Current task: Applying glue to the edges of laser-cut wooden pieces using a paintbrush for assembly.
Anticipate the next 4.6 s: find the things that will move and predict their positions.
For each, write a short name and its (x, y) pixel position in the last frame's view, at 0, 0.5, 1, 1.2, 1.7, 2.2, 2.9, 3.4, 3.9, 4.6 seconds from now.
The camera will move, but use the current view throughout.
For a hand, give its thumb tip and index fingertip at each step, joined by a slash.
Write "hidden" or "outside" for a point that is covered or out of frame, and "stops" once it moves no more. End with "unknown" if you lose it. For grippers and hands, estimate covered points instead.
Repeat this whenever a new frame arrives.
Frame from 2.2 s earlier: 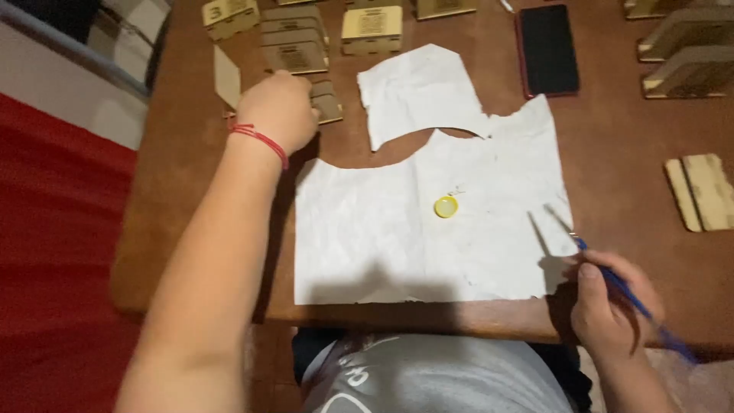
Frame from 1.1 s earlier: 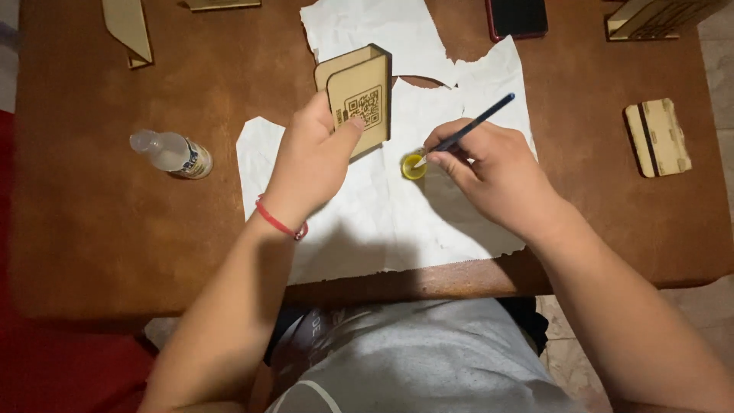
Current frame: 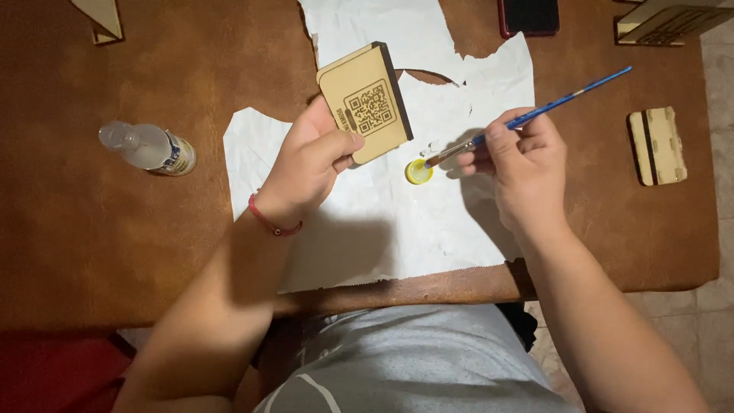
wooden QR code napkin holder: (366, 104) (375, 113) (380, 126) (377, 131) (378, 133) (383, 137) (386, 150) (376, 95) (359, 105) (372, 113)
blue paintbrush: (528, 116) (529, 127) (526, 157) (507, 173) (477, 197) (494, 195) (522, 180) (574, 181) (617, 184) (485, 159)
left hand: (358, 139)/(369, 97) (366, 143)/(381, 97) (352, 133)/(391, 107) (351, 142)/(364, 143) (354, 153)/(380, 138) (355, 162)/(375, 151) (357, 168)/(397, 145) (349, 172)/(383, 96) (341, 170)/(396, 147) (343, 172)/(384, 87)
right hand: (495, 122)/(497, 125) (528, 124)/(520, 129) (451, 143)/(456, 134) (440, 150)/(441, 144) (423, 168)/(420, 166) (421, 166)/(422, 163) (436, 154)/(440, 155) (509, 166)/(508, 162) (596, 180)/(603, 169) (442, 169)/(442, 166)

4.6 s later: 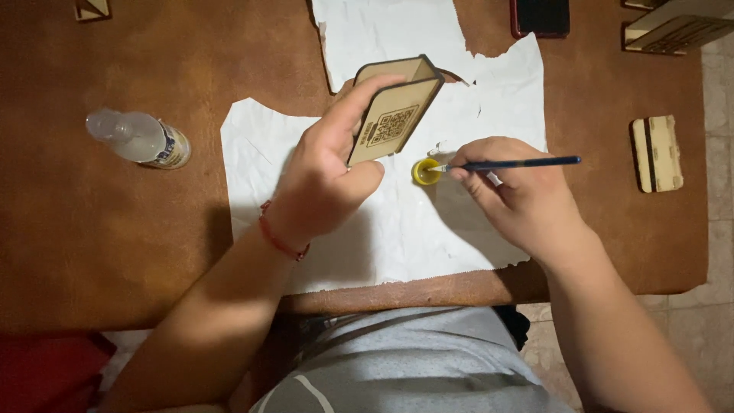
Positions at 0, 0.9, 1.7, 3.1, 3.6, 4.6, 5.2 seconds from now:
wooden QR code napkin holder: (395, 112) (382, 113) (396, 131) (395, 131) (392, 132) (403, 140) (378, 113)
blue paintbrush: (502, 164) (523, 135) (594, 78) (539, 164) (516, 179) (550, 208) (560, 177)
left hand: (360, 174)/(409, 85) (359, 156)/(390, 68) (368, 153)/(405, 101) (363, 174)/(403, 102) (371, 169)/(401, 97) (390, 172)/(419, 108) (363, 160)/(390, 89)
right hand: (457, 173)/(456, 169) (509, 128)/(508, 142) (567, 65)/(566, 79) (459, 145)/(470, 157) (432, 162)/(446, 167) (457, 178)/(468, 178) (482, 180)/(488, 169)

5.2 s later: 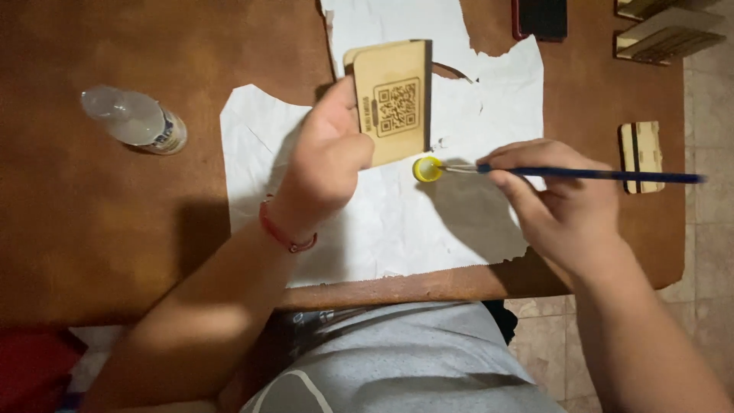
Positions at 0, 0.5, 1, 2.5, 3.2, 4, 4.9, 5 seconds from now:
wooden QR code napkin holder: (391, 103) (390, 101) (393, 102) (424, 134) (421, 133) (434, 147) (448, 168) (447, 167)
blue paintbrush: (567, 173) (523, 170) (525, 146) (576, 142) (528, 183) (528, 208) (606, 144) (621, 156)
left hand: (373, 150)/(405, 79) (381, 152)/(408, 73) (379, 154)/(411, 73) (412, 171)/(444, 103) (381, 190)/(443, 106) (380, 202)/(456, 130) (389, 211)/(461, 156) (411, 207)/(476, 138)
right hand: (490, 174)/(496, 164) (467, 171)/(471, 165) (497, 141)/(500, 157) (489, 133)/(499, 125) (445, 174)/(446, 170) (448, 172)/(448, 191) (530, 123)/(531, 130) (535, 149)/(539, 162)

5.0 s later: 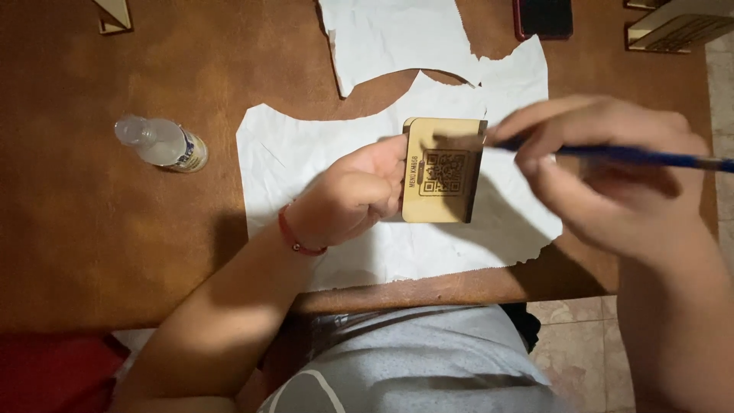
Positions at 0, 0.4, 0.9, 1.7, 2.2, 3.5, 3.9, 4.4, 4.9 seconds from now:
blue paintbrush: (603, 153) (584, 164) (596, 140) (623, 117) (617, 220) (593, 135) (671, 139) (601, 219) (659, 153)
left hand: (407, 211)/(470, 142) (394, 219)/(468, 155) (406, 214)/(471, 153) (431, 208)/(474, 140) (413, 212)/(469, 151) (423, 208)/(479, 143) (414, 212)/(480, 137) (410, 210)/(478, 150) (401, 216)/(473, 154)
right hand: (521, 150)/(525, 163) (482, 160)/(481, 167) (499, 147)/(498, 151) (514, 141)/(509, 140) (517, 229)/(517, 229) (513, 153)/(515, 157) (555, 154)/(548, 154) (515, 232)/(522, 236) (554, 161)/(553, 159)

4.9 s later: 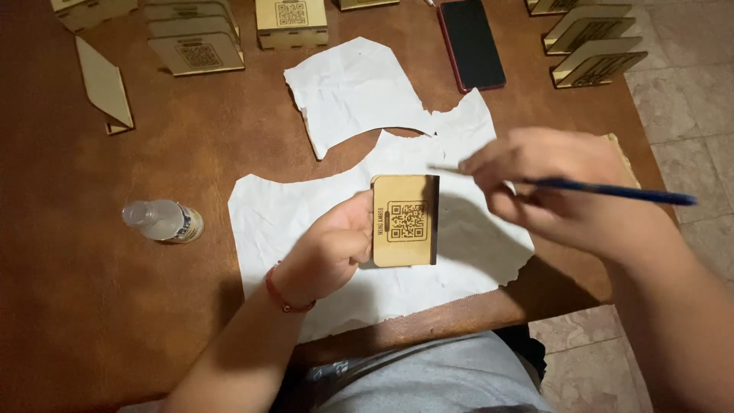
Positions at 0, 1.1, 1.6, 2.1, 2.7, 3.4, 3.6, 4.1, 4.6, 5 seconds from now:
blue paintbrush: (560, 184) (545, 227) (546, 280) (535, 196) (544, 226) (509, 240) (477, 320) (503, 284) (505, 248) (474, 305)
left hand: (374, 259)/(428, 199) (391, 250)/(427, 197) (372, 251)/(422, 198) (371, 250)/(421, 199) (390, 249)/(425, 203) (394, 255)/(424, 202) (375, 258)/(415, 219) (382, 261)/(418, 221) (398, 259)/(428, 214) (373, 263)/(414, 223)
right hand: (483, 200)/(487, 197) (467, 220)/(483, 234) (477, 268)/(478, 275) (457, 201)/(471, 208) (467, 230)/(474, 238) (460, 245)/(467, 239) (426, 317)/(421, 304) (432, 286)/(430, 283) (417, 249)/(435, 261) (413, 291)/(430, 290)

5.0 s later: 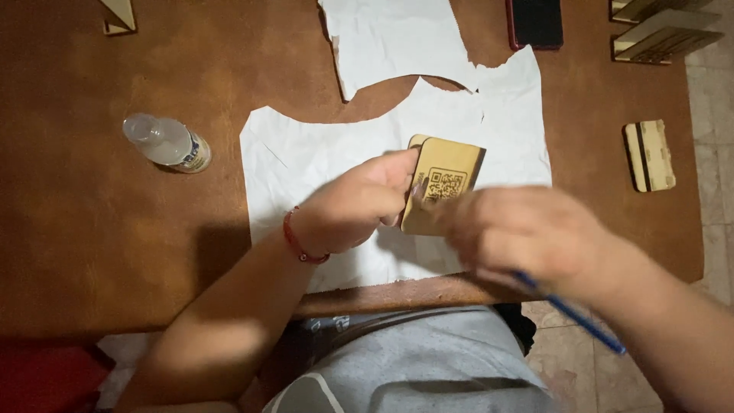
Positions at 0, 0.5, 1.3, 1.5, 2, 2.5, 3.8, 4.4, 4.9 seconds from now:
wooden QR code napkin holder: (443, 184) (444, 176) (397, 105) (397, 106) (400, 108) (413, 126) (414, 135) stops
blue paintbrush: (525, 280) (550, 296) (504, 194) (529, 172) (550, 156) (570, 196) (581, 192) (557, 215) (562, 203)
left hand: (407, 221)/(462, 184) (407, 212)/(465, 158) (382, 166)/(409, 80) (382, 167)/(409, 79) (384, 168)/(411, 78) (383, 184)/(432, 90) (395, 181)/(437, 93) (393, 178)/(431, 101) (399, 177)/(440, 111)
right hand: (454, 257)/(475, 258) (484, 289)/(497, 288) (461, 194)/(464, 183) (471, 179)/(487, 172) (524, 150)/(526, 163) (505, 174)/(504, 177) (501, 170)/(513, 168) (472, 205)/(484, 197) (475, 177)/(485, 175)

